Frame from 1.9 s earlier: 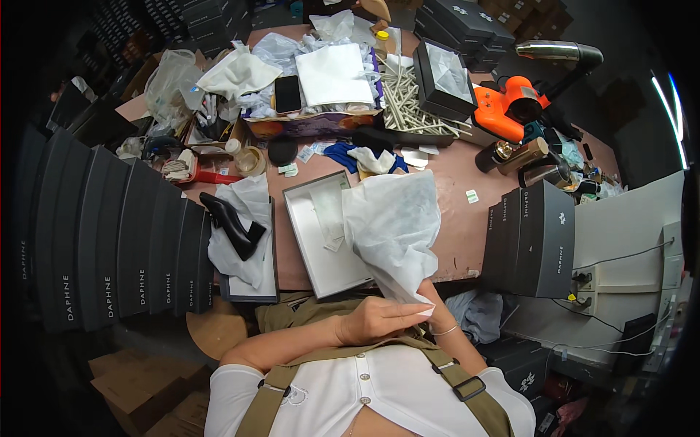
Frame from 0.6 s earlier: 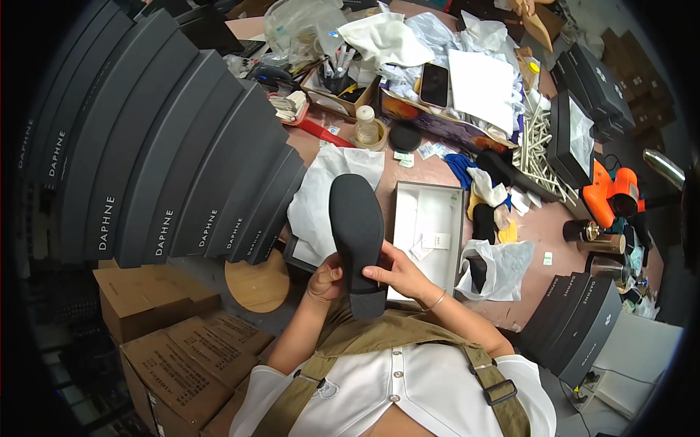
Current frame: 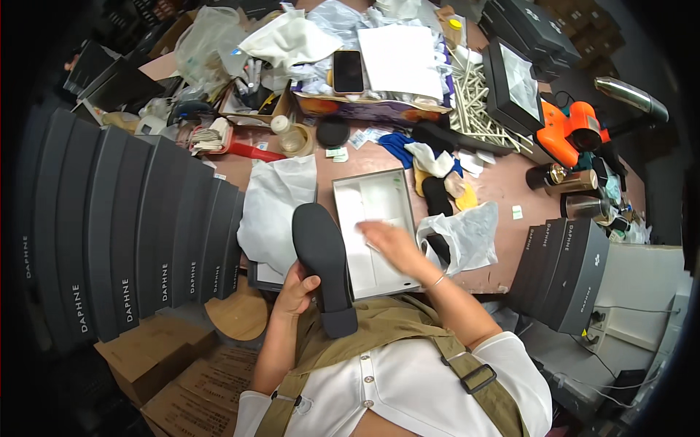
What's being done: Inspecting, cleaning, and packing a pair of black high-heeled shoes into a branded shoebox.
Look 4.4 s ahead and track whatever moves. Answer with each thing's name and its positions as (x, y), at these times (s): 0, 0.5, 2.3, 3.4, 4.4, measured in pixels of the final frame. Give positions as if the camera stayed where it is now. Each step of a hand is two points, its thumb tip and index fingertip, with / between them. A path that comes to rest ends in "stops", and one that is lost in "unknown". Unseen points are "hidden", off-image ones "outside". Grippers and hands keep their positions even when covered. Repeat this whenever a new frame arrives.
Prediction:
black high-heeled shoe: (324, 265) (349, 273) (340, 272) (315, 312) (317, 293)
white dust bag: (276, 210) (276, 210) (295, 235) (285, 229) (289, 267)
black shoe brush: (436, 197) (419, 207) (434, 170) stops
left hand: (319, 276)/(324, 247) (354, 287)/(347, 247) (301, 279)/(285, 277) (290, 267)/(278, 259) (330, 316)/(319, 298)
right hand: (367, 242)/(363, 231) (423, 227)/(427, 213) (366, 270)/(360, 274) (356, 320)/(347, 304) (349, 298)/(348, 283)

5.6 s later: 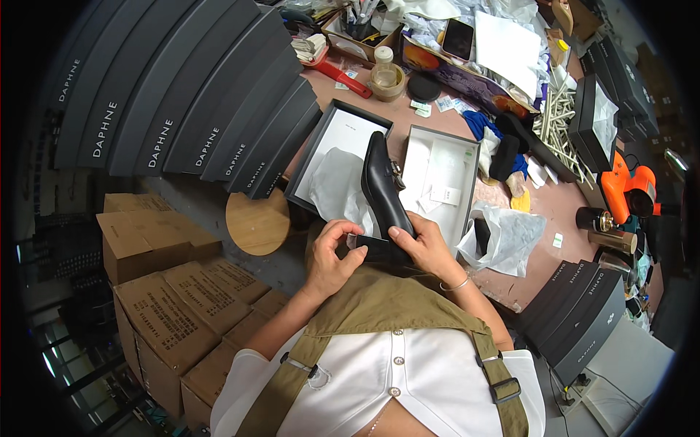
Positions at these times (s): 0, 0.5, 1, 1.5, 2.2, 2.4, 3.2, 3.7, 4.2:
black high-heeled shoe: (384, 197) (384, 198) (392, 197) (410, 187) (407, 236) (401, 211) (431, 228) (450, 239) hidden
white dust bag: (339, 188) (339, 188) (345, 187) (361, 183) (365, 145) (342, 132) (428, 146) (437, 180) (425, 170)
left hand: (360, 248)/(359, 232) (365, 249)/(361, 236) (341, 223)/(339, 215) (339, 192)/(335, 181) (333, 176)/(341, 165) (349, 193)/(357, 183) (435, 238)/(451, 230) (410, 226)/(424, 222) (425, 239)/(439, 234)
right hand: (391, 230)/(394, 228) (390, 232)/(392, 222) (400, 223)/(398, 224) (413, 222)/(413, 212) (442, 253)/(428, 251) (410, 216)/(413, 227) (408, 224)/(413, 203) (449, 229)/(444, 219) (436, 218)/(435, 204)

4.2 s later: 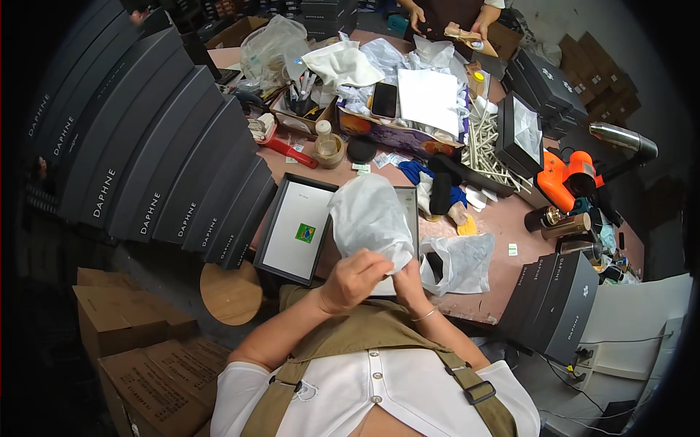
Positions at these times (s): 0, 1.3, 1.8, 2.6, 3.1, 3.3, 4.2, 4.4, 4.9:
white dust bag: (371, 221) (352, 261) (378, 233) (399, 323) (368, 258) (378, 259) (368, 226) stops
black shoe in white dust bag: (457, 263) (457, 263) (457, 263) (457, 263) (457, 263) (465, 260) (442, 264) (449, 265) (395, 236)
left hand: (380, 274)/(389, 266) (319, 251)/(350, 252) (350, 275)/(369, 252) (389, 255)/(396, 251) (385, 255)/(391, 251) (388, 257)/(401, 250) (407, 270)/(420, 232) (425, 235)/(421, 210) (374, 233)/(375, 228)
right hand: (389, 258)/(386, 247) (364, 328)/(354, 323) (422, 266)/(404, 261) (410, 312)/(398, 301) (367, 279)/(378, 263) (430, 263)/(438, 251) (482, 301)/(455, 288) (462, 287)/(457, 266) (394, 235)/(401, 216)

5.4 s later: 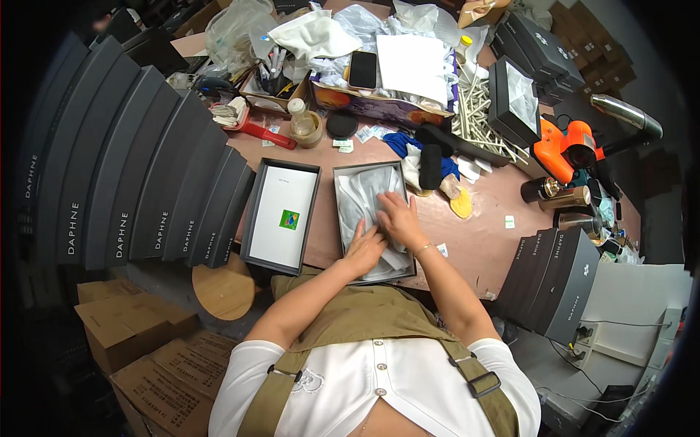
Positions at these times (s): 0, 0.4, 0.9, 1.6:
shoebox base with white interior: (374, 222) (373, 222) (379, 229) (570, 280)
dark gray DAPHNE shoebox lid: (281, 215) (281, 213) (380, 221) (599, 298)
left hand: (373, 256)/(384, 244) (308, 244)/(297, 233) (349, 243)/(339, 229) (455, 300)/(474, 270)
right hand: (381, 214)/(385, 193) (378, 263)/(382, 250) (409, 226)/(410, 225) (610, 321)/(603, 312)

